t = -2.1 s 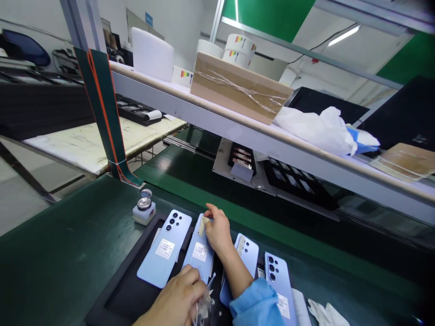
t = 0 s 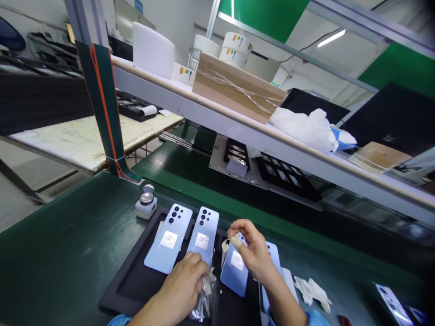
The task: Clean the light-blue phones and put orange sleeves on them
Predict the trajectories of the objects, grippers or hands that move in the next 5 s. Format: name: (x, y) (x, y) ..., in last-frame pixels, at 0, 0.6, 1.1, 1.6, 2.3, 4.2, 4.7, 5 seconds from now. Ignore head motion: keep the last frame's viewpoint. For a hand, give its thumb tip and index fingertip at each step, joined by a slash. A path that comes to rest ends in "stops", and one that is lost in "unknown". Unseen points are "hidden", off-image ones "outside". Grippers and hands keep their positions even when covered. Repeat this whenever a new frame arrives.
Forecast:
bunch of clear plastic films: (205, 297) (216, 293) (225, 290) (233, 286) (232, 290) stops
right hand: (234, 237)/(233, 230) (220, 289)/(218, 256) (268, 257)/(263, 239) (252, 235)/(244, 218) (249, 229)/(248, 216) (247, 230)/(243, 220) stops

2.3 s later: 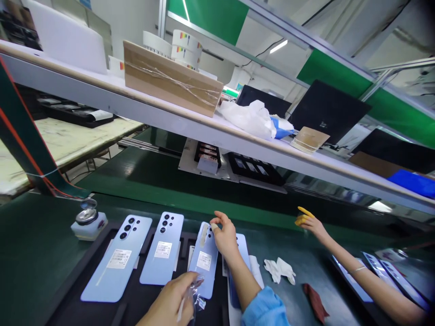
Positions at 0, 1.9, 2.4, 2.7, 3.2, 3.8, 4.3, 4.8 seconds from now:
bunch of clear plastic films: (192, 297) (192, 299) (192, 298) (193, 298) (175, 299) (181, 291) (179, 286) (198, 301)
left hand: (191, 300)/(204, 281) (192, 306)/(206, 282) (194, 305)/(206, 284) (193, 301)/(206, 287) (182, 264)/(185, 254) (176, 251)/(182, 242) (173, 249)/(178, 245) (197, 259)/(199, 258)
right hand: (214, 225)/(213, 213) (212, 227)/(208, 218) (214, 227)/(208, 217) (214, 225)/(210, 218) (223, 223)/(220, 211) (268, 301)/(266, 288) (271, 310)/(269, 292) (281, 310)/(278, 296)

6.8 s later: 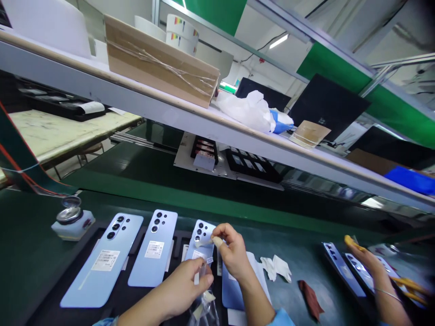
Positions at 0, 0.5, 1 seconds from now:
bunch of clear plastic films: (204, 305) (204, 287) (198, 279)
protective film strip with beige tab: (203, 243) (216, 272) hidden
left hand: (213, 276)/(210, 281) (213, 251)/(212, 261) (208, 272)/(213, 248)
right hand: (217, 237)/(217, 237) (221, 257)/(222, 244) (213, 251)/(216, 226)

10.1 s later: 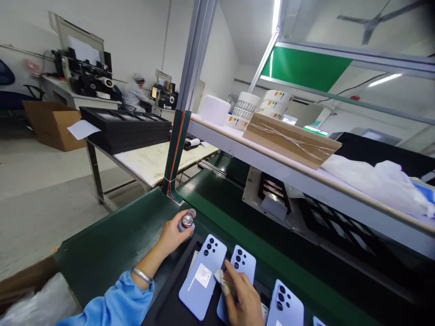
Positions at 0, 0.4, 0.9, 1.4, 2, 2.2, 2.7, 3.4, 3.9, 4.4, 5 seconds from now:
light-blue phone: (203, 275) (203, 275) (203, 275) (203, 275) (203, 275) (203, 275) (203, 275) (204, 272) (213, 270) (217, 275) (214, 279)
white cleaning wipe: (221, 278) (224, 274) (223, 273) (209, 239) (183, 219) (184, 219) (198, 217) outside outside (214, 301) (229, 260)
left hand: (191, 227)/(190, 212) (193, 228)/(192, 217) (192, 228)/(192, 217) (189, 232)/(189, 212) (163, 217)/(161, 202) (165, 217)/(162, 203) (170, 214)/(166, 205) (199, 283)/(202, 247) (208, 309)/(204, 299) (201, 312)/(201, 310) (205, 311)/(203, 308)
right hand: (226, 285)/(225, 261) (229, 279)/(232, 256) (229, 281)/(227, 262) (213, 242)/(219, 224) (191, 223)/(185, 209) (188, 223)/(183, 213) (201, 222)/(199, 212) outside/(264, 310) outside/(274, 311) (224, 295)/(214, 280) (233, 277)/(226, 266)

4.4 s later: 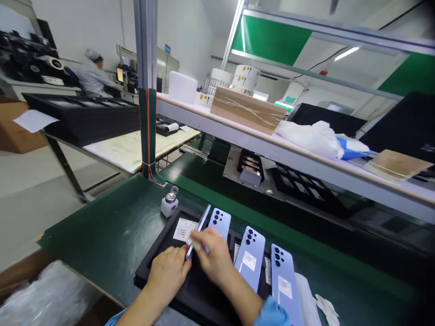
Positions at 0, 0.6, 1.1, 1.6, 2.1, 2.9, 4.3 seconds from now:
light-blue phone: (198, 230) (196, 232) (193, 230) (209, 226) (208, 242) (189, 265) (203, 237)
white cleaning wipe: (191, 240) (203, 213) (225, 207) (240, 219) (229, 228) (218, 222) (215, 263)
left hand: (186, 254)/(186, 254) (187, 251)/(187, 251) (186, 251)/(186, 246) (203, 230)/(206, 228) (201, 256)/(209, 242) (198, 241)/(197, 236) (200, 228)/(205, 231)
right hand: (199, 235)/(190, 228) (206, 223)/(200, 217) (226, 205)/(225, 198) (238, 218)/(240, 209) (230, 230)/(228, 220) (226, 226)/(225, 218) (219, 295)/(217, 282)

